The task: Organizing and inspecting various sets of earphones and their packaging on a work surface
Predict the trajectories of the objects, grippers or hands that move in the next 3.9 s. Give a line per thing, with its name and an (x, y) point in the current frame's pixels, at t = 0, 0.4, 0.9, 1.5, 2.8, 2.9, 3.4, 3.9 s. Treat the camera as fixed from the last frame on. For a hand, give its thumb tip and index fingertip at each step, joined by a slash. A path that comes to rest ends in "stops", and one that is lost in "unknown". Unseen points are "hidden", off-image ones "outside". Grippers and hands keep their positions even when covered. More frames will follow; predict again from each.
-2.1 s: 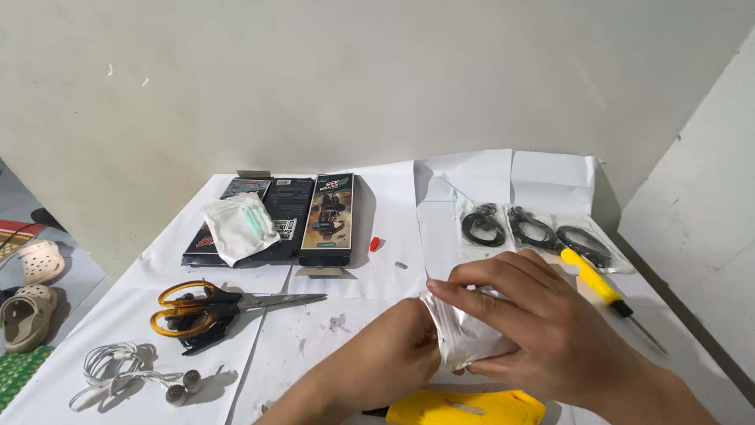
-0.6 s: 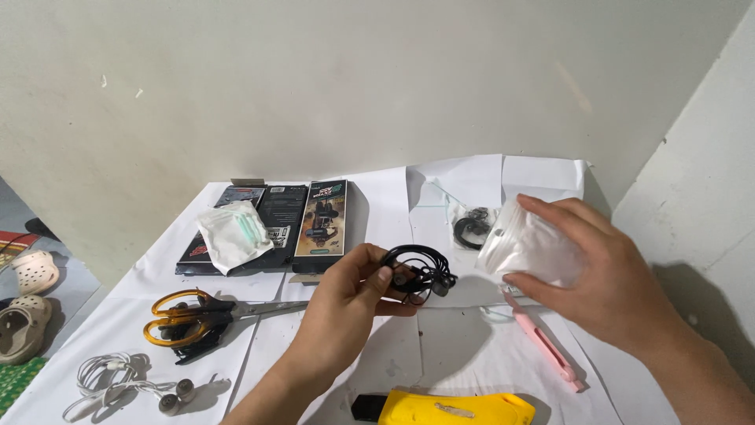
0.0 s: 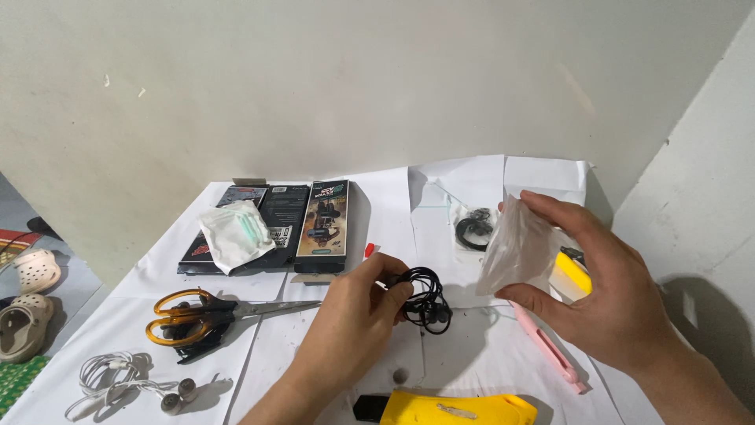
white plastic pouch: (517, 249) (511, 247) (524, 242) (513, 252) (409, 203) stops
coiled black earphones: (419, 297) (413, 297) (406, 296) (401, 296) (390, 292) (393, 285) stops
left hand: (408, 286)/(410, 283) (405, 285)/(406, 280) (392, 285)/(391, 277) (387, 284)/(387, 277) (386, 287)/(371, 288) (383, 297)/(373, 297) (310, 398)/(336, 350) (384, 305)/(393, 297)
right hand: (504, 295)/(529, 200) (505, 288)/(528, 197) (518, 284)/(546, 188) (522, 271)/(540, 186) (440, 340)/(427, 338) (437, 339)/(420, 329) (411, 368)/(399, 360) (404, 372)/(393, 359)

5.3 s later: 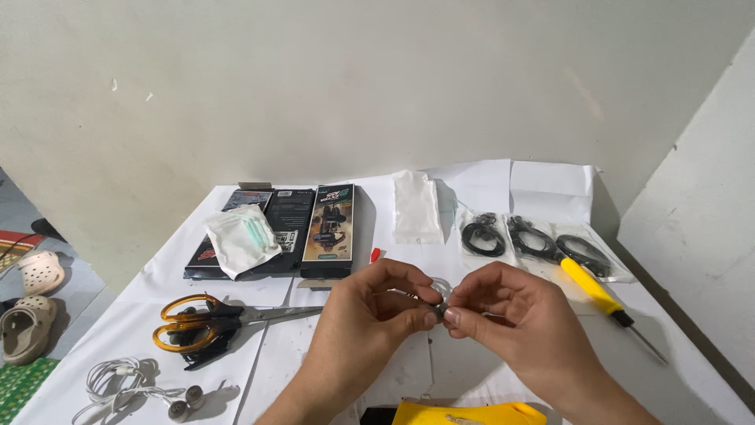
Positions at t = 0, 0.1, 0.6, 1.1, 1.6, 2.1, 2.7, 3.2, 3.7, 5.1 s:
coiled black earphones: (403, 295) (403, 295) (403, 295) (403, 295) (403, 295) (403, 295) (403, 295) (403, 295) (451, 313) (421, 297)
left hand: (437, 315)/(429, 291) (436, 311)/(430, 290) (441, 315)/(437, 300) (448, 323)/(440, 309) (430, 305)/(432, 301) (348, 299)/(352, 298) (347, 295)/(349, 292) (355, 300)/(355, 298) (379, 302)/(380, 281) (415, 282)/(408, 289)
right hand: (448, 318)/(455, 304) (453, 312)/(459, 301) (453, 314)/(456, 303) (444, 319)/(453, 305) (454, 312)/(445, 294) (499, 283)/(518, 279) (439, 333)/(418, 313) (439, 347)/(416, 334) (468, 294)/(464, 284) (488, 301)/(467, 272)

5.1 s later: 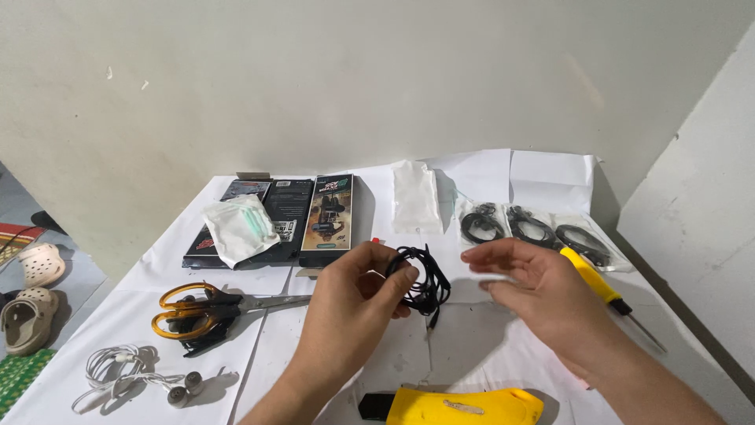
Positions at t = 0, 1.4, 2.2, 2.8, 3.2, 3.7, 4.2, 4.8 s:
coiled black earphones: (419, 281) (447, 292) (452, 308) (454, 297) (467, 283) (460, 295) (448, 328) (464, 302)
left hand: (414, 270)/(408, 277) (431, 286)/(434, 285) (429, 294)/(433, 294) (438, 288)/(434, 287) (443, 282)/(442, 294) (441, 297)/(439, 295) (411, 304)/(438, 310) (430, 301)/(436, 303)
right hand: (487, 289)/(466, 261) (447, 297)/(444, 278) (450, 303)/(454, 290) (450, 300)/(455, 289) (455, 290)/(462, 286) (459, 298)/(451, 282) (451, 315)/(456, 320) (454, 303)/(449, 292)

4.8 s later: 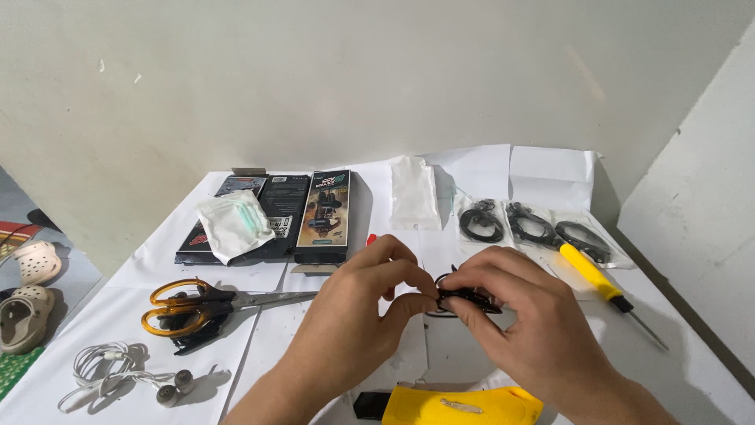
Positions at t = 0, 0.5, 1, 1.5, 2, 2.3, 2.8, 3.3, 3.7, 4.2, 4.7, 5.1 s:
coiled black earphones: (464, 296) (465, 301) (466, 290) (463, 295) (460, 295) (448, 316) (468, 290) (462, 291) (455, 317) (469, 292) (459, 319) (452, 319)
left hand: (428, 297)/(434, 299) (429, 285)/(433, 287) (432, 281)/(435, 299) (441, 282)/(439, 293) (435, 282)/(434, 288) (400, 274)/(436, 289) (448, 281)/(433, 290) (435, 283)/(432, 290) (413, 270)/(444, 287) (450, 281)/(439, 288) (444, 286)/(444, 291) (429, 285)/(435, 289)
right hand: (453, 298)/(447, 287) (452, 288)/(456, 284) (451, 284)/(454, 279) (455, 287)/(453, 276) (457, 291)/(456, 277) (451, 297)/(454, 293) (465, 288)/(466, 286) (456, 290)/(460, 282) (459, 297)/(462, 292) (467, 287)/(469, 282) (460, 296)/(458, 290) (453, 299)/(454, 289)

